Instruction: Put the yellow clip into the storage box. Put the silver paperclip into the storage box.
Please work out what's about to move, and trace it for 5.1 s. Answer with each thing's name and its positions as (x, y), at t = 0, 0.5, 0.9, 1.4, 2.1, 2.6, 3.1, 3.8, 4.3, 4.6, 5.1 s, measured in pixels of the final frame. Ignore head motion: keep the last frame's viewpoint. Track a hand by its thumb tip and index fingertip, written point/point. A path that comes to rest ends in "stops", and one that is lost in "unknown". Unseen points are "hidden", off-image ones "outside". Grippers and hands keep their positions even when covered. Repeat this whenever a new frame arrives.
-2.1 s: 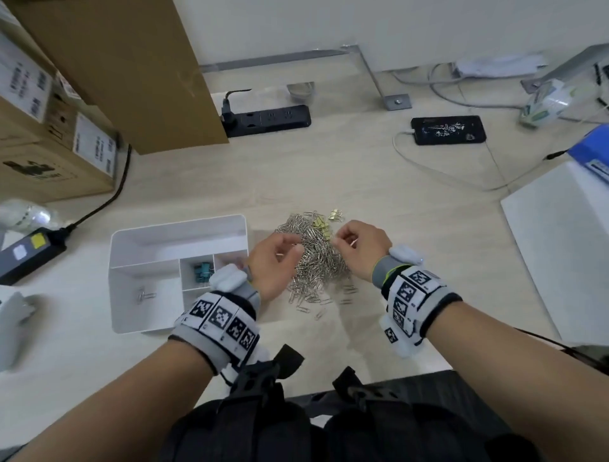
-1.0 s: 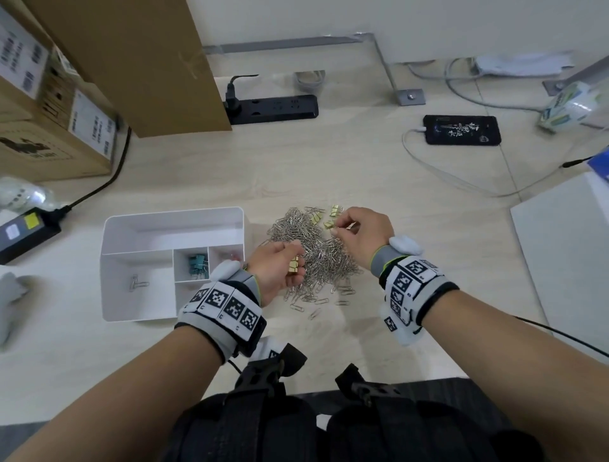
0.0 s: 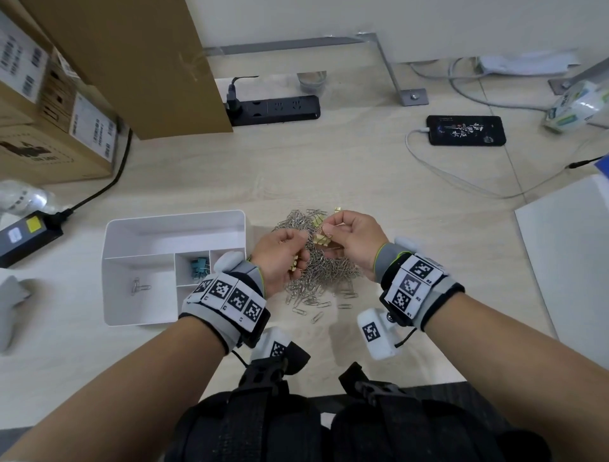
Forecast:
white compartment storage box: (175, 268) (175, 268) (175, 268) (175, 268) (175, 268) (175, 268) (175, 268) (175, 268) (177, 275) (162, 264) (190, 244)
bunch of yellow binder clips: (294, 264) (310, 238) (303, 245) (304, 255) (287, 280) (218, 264) (158, 242) (164, 243) stops
left hand: (307, 232)/(307, 238) (307, 233)/(303, 238) (302, 243)/(300, 223) (297, 212)/(317, 238) (296, 250)/(302, 264) (196, 223)/(238, 239) (156, 214)/(160, 221) (183, 212)/(189, 214) (149, 232)/(157, 229) (105, 249)/(114, 242) (138, 248)/(136, 242)
right hand: (322, 228)/(323, 228) (334, 213)/(332, 214) (315, 214)/(310, 201) (312, 229)/(315, 233) (347, 206)/(346, 209) (221, 250)/(211, 244) (234, 266)/(235, 263) (268, 263)/(265, 251) (337, 284)/(338, 266) (320, 273)/(322, 256) (289, 266)/(301, 233)

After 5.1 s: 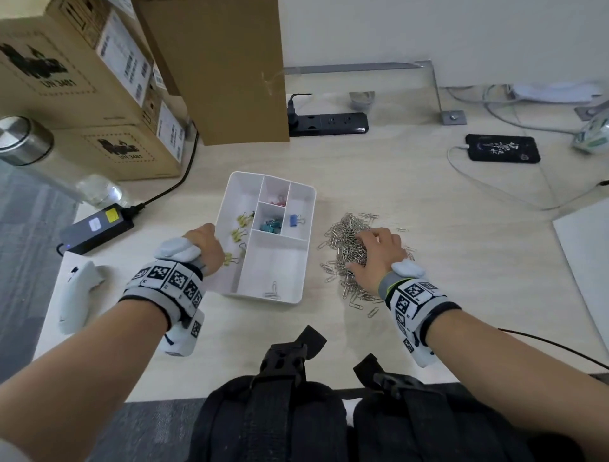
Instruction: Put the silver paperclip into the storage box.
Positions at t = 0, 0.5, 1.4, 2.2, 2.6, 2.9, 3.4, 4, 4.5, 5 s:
handful of silver paperclips: hidden (352, 245) (380, 239) (283, 267) (283, 267) (283, 267) (283, 267) (283, 267) (283, 267) hidden
handful of silver paperclips: hidden hidden hidden hidden (341, 235) (340, 235) (339, 244) (363, 238) (304, 237) (286, 264)
right hand: (349, 262)/(359, 234) (346, 259)/(349, 234) (362, 239)/(368, 233) (292, 255)/(288, 248) (350, 228)/(357, 213) (333, 260)/(342, 213) (347, 249)/(341, 237) (351, 244)/(351, 237) (292, 244)/(291, 234) (342, 241)/(345, 232)

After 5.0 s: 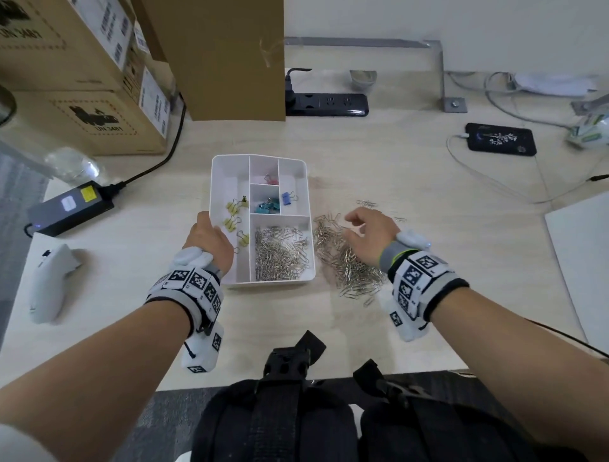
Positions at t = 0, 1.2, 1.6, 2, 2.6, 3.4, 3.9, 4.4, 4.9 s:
handful of silver paperclips: hidden (360, 241) (335, 213) (281, 248) hidden hidden hidden hidden hidden
heap of silver paperclips: (348, 260) (348, 260) (348, 260) (348, 260) (348, 260) (348, 260) (348, 260) (348, 260) (391, 270)
left hand: (214, 228)/(207, 225) (213, 228)/(208, 226) (213, 229)/(208, 226) (215, 228)/(209, 226) (215, 228)/(210, 226) (212, 228)/(207, 225) (212, 228)/(206, 225) (215, 228)/(207, 224) (224, 225)/(219, 220)
right hand: (342, 230)/(345, 220) (356, 237)/(360, 239) (324, 209)/(326, 212) (287, 226)/(288, 226) (322, 225)/(321, 209) (338, 252)/(333, 242) (341, 253)/(337, 246) (340, 274)/(336, 264) (346, 291)/(354, 243)

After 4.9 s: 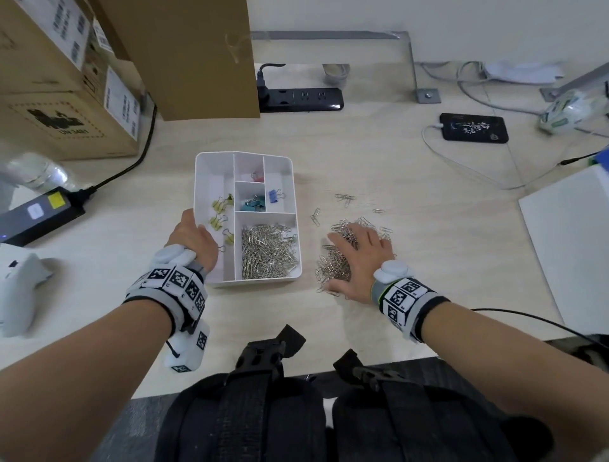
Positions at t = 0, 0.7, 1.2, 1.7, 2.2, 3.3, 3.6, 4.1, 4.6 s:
handful of silver paperclips: (344, 250) (337, 237) (356, 221) (277, 201) (266, 247) hidden hidden hidden hidden
heap of silver paperclips: (344, 257) (340, 242) (340, 242) (340, 242) (340, 242) (340, 242) (340, 242) (340, 242) (345, 249)
right hand: (325, 285)/(332, 237) (337, 245)/(340, 238) (348, 215)/(355, 220) (263, 196)/(271, 202) (278, 211)/(281, 215) (315, 221)/(319, 214) (308, 238)/(303, 223) (349, 222)/(363, 203) (320, 262)/(343, 233)

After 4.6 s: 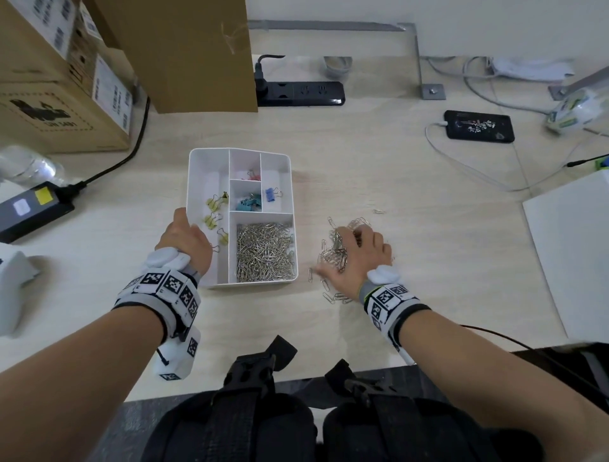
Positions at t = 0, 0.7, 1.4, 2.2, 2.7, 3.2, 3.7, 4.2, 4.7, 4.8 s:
heap of silver paperclips: (343, 254) (351, 260) (351, 260) (351, 260) (351, 260) (351, 260) (360, 271) (354, 268) stops
left hand: (194, 226)/(186, 221) (193, 226)/(185, 222) (191, 229)/(187, 223) (193, 227)/(183, 219) (335, 243)/(325, 210) (338, 232)/(333, 217) (350, 298)/(331, 250) (360, 289)/(349, 247) (350, 284)/(345, 264) (347, 280)/(344, 266)
right hand: (318, 264)/(341, 234) (347, 224)/(356, 233) (253, 230)/(261, 227) (358, 209)/(363, 205) (366, 220)/(363, 220) (388, 242)/(384, 238) (382, 293)/(387, 252) (360, 277)/(358, 255) (352, 281)/(353, 264) (352, 274)/(354, 266)

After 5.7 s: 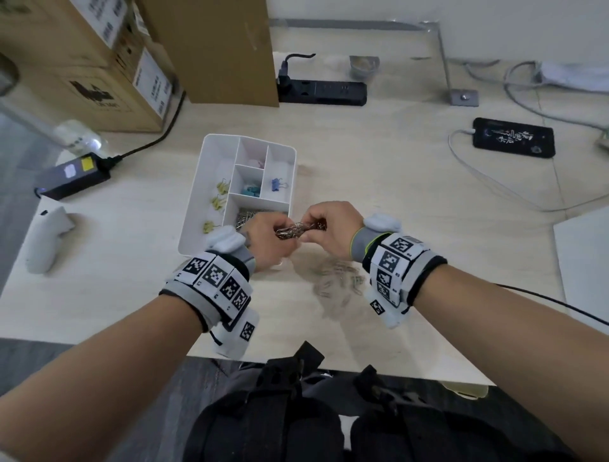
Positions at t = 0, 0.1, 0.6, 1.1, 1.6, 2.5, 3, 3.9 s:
heap of silver paperclips: (299, 230) (281, 224) (260, 234) stops
small bunch of silver paperclips: (337, 281) (337, 281) (337, 281) (337, 281) (325, 274) (340, 275) (337, 274) (338, 265)
left hand: (299, 244)/(295, 239) (285, 237)/(277, 234) (266, 228)/(262, 234) (321, 252)/(323, 244) (321, 296)/(316, 252) (330, 284)/(332, 259) (330, 291)/(324, 263) (325, 273)/(319, 275)
right hand: (301, 237)/(304, 232) (284, 232)/(286, 225) (284, 219)/(280, 214) (361, 231)/(361, 222) (328, 259)/(325, 259) (346, 278)/(348, 260) (333, 284)/(337, 264) (350, 257)/(343, 253)

